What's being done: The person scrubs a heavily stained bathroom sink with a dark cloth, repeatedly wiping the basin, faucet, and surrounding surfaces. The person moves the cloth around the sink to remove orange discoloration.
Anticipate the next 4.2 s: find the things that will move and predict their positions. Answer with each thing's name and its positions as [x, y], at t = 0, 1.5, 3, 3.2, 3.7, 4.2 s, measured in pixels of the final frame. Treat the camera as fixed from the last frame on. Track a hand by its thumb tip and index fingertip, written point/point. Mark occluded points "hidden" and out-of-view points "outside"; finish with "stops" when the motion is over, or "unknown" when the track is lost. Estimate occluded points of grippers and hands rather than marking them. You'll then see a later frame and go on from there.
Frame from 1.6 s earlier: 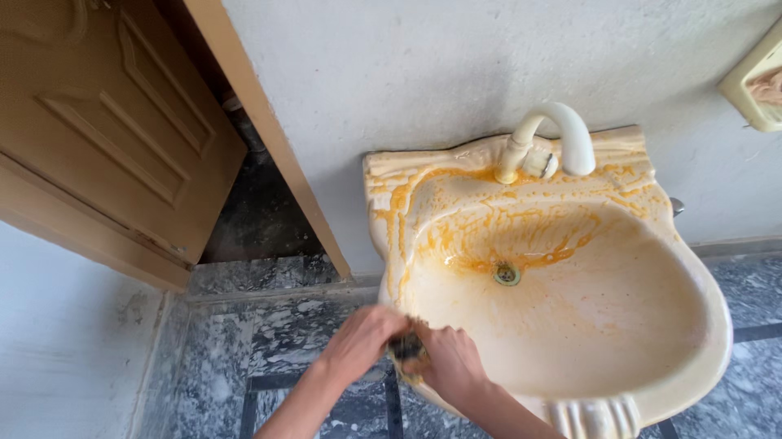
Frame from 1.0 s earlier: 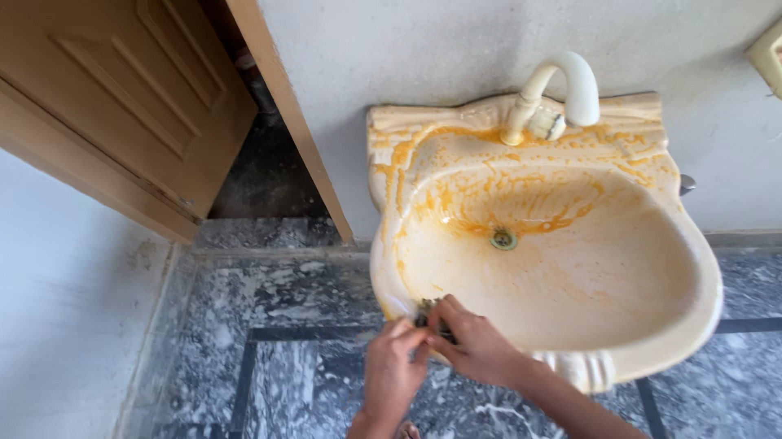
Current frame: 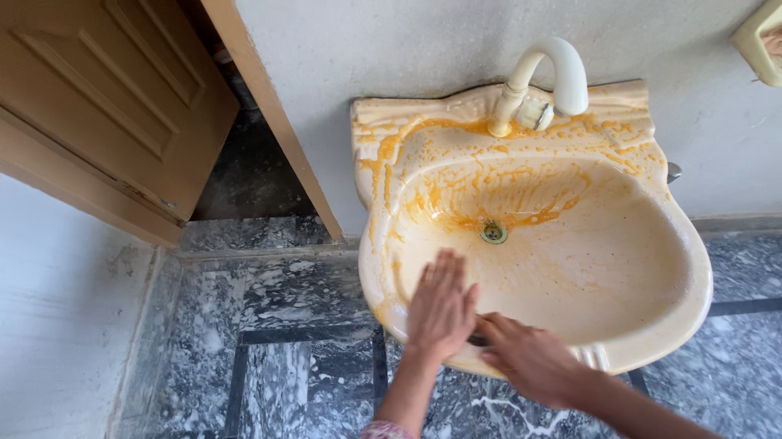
dark scrubbing cloth: [480, 335] [592, 334] [517, 330] [480, 301] [400, 240] [410, 296]
left hand: [478, 279]/[460, 251] [591, 358]/[563, 330] [551, 346]/[540, 322] [532, 350]/[519, 324] [396, 263]/[389, 243] [383, 300]/[409, 287]
right hand: [482, 357]/[482, 328] [588, 347]/[568, 336] [551, 375]/[530, 334] [528, 380]/[510, 335] [383, 295]/[392, 241] [404, 331]/[398, 301]

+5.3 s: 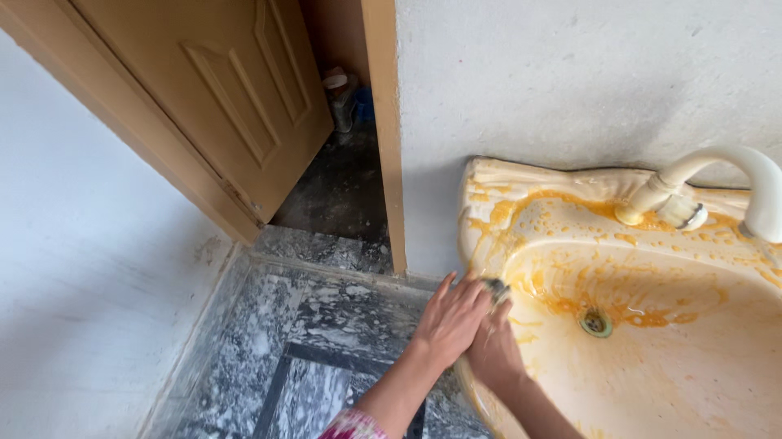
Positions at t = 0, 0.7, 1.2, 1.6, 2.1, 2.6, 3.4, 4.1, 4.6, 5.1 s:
dark scrubbing cloth: [494, 290] [524, 383] [560, 428] outside hidden hidden hidden outside outside outside
left hand: [468, 309]/[479, 293] [498, 393]/[525, 364] [493, 345]/[505, 329] [471, 369]/[437, 341] [534, 353]/[521, 363] outside outside outside outside outside
right hand: [466, 336]/[468, 302] [509, 405]/[512, 374] [483, 372]/[495, 329] outside [483, 396]/[488, 391] outside outside outside outside outside

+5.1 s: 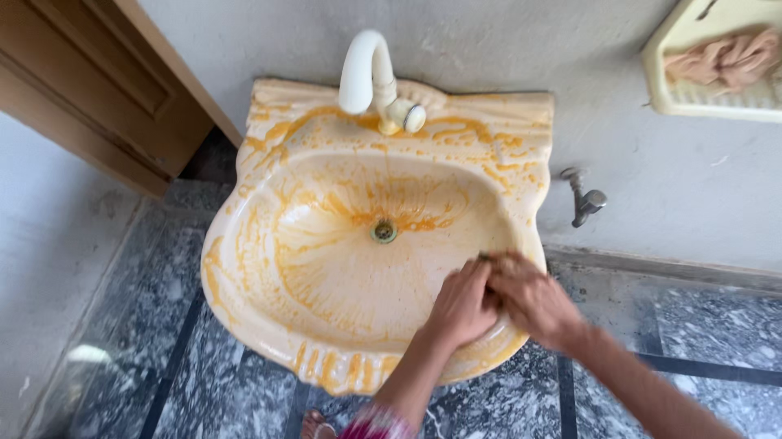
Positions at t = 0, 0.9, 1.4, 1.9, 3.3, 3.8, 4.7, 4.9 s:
dark scrubbing cloth: [491, 271] [497, 134] [520, 247] [456, 330] [436, 309] [493, 256] [328, 324] [364, 286]
left hand: [497, 299]/[491, 261] [491, 161]/[492, 152] [535, 260]/[523, 262] [469, 340]/[451, 320] [474, 331]/[468, 323] [526, 255]/[511, 256] [327, 338]/[325, 319] [380, 335]/[368, 317]
right hand: [502, 283]/[482, 271] [525, 151]/[504, 128] [532, 251]/[515, 254] [478, 338]/[461, 310] [477, 309]/[457, 298] [522, 254]/[491, 243] [345, 343]/[345, 306] [407, 351]/[417, 338]

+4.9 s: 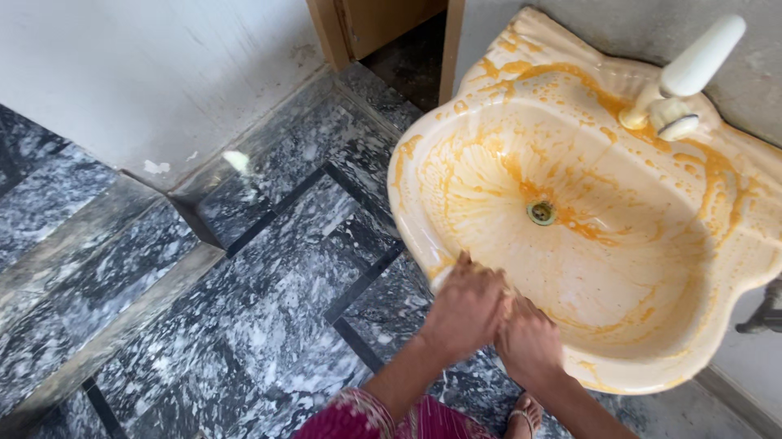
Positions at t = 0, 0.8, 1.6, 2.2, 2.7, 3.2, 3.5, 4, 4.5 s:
dark scrubbing cloth: [507, 248] [693, 207] [666, 164] [624, 242] [594, 296] [491, 261] [579, 293] [494, 272] [546, 255]
left hand: [509, 299]/[499, 276] [752, 261]/[731, 214] [721, 201]/[688, 169] [547, 342]/[519, 330] [596, 328]/[591, 314] [488, 257]/[490, 254] [579, 324]/[576, 317] [511, 285]/[512, 283] [559, 287]/[557, 291]
right hand: [498, 324]/[511, 320] [725, 255]/[709, 219] [720, 205]/[711, 167] [546, 342]/[533, 332] [618, 317]/[616, 300] [496, 271]/[499, 268] [590, 303]/[588, 298] [508, 268]/[514, 259] [566, 262]/[557, 262]

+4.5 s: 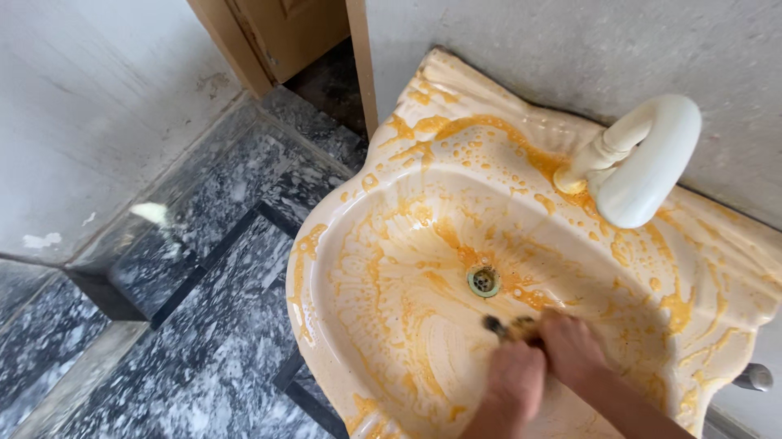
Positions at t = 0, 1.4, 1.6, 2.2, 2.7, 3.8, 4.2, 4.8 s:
dark scrubbing cloth: [516, 330] [548, 391] [547, 398] [390, 249] [437, 353] [390, 232] [448, 287] [551, 316]
left hand: [534, 371]/[532, 375] [568, 431]/[568, 410] outside/[539, 418] [377, 275]/[378, 275] [448, 407]/[437, 395] [387, 280]/[368, 265] [472, 351]/[460, 307] [566, 370]/[546, 343]
right hand: [539, 340]/[528, 338] [574, 408]/[561, 372] [568, 436]/[569, 431] [358, 286]/[376, 272] [445, 417]/[440, 413] [353, 292]/[375, 261] [439, 355]/[455, 316] [551, 356]/[564, 314]

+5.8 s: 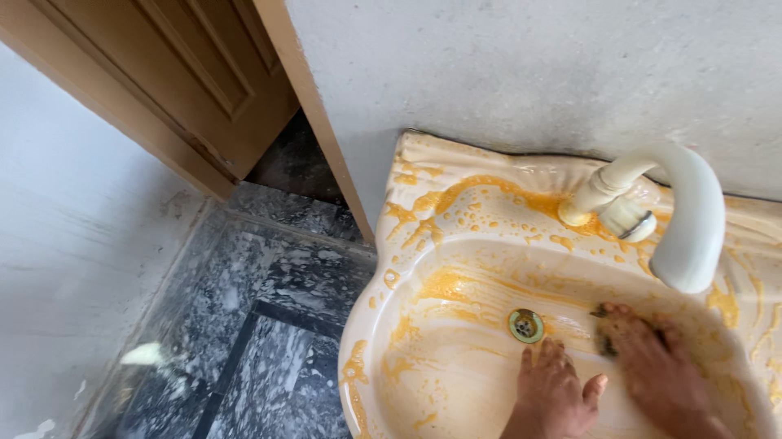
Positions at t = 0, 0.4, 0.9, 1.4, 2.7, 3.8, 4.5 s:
dark scrubbing cloth: [623, 330] [563, 295] [519, 271] [557, 301] [601, 347] outside hidden
left hand: [602, 379]/[562, 346] [549, 346]/[529, 322] [480, 313]/[466, 281] [477, 334]/[477, 297] [495, 378]/[493, 357] [484, 375]/[475, 379] [539, 429]/outside
right hand: [626, 368]/[608, 319] [565, 320]/[533, 288] [545, 302]/[515, 274] [542, 275]/[591, 293] [587, 371]/[599, 338] outside outside

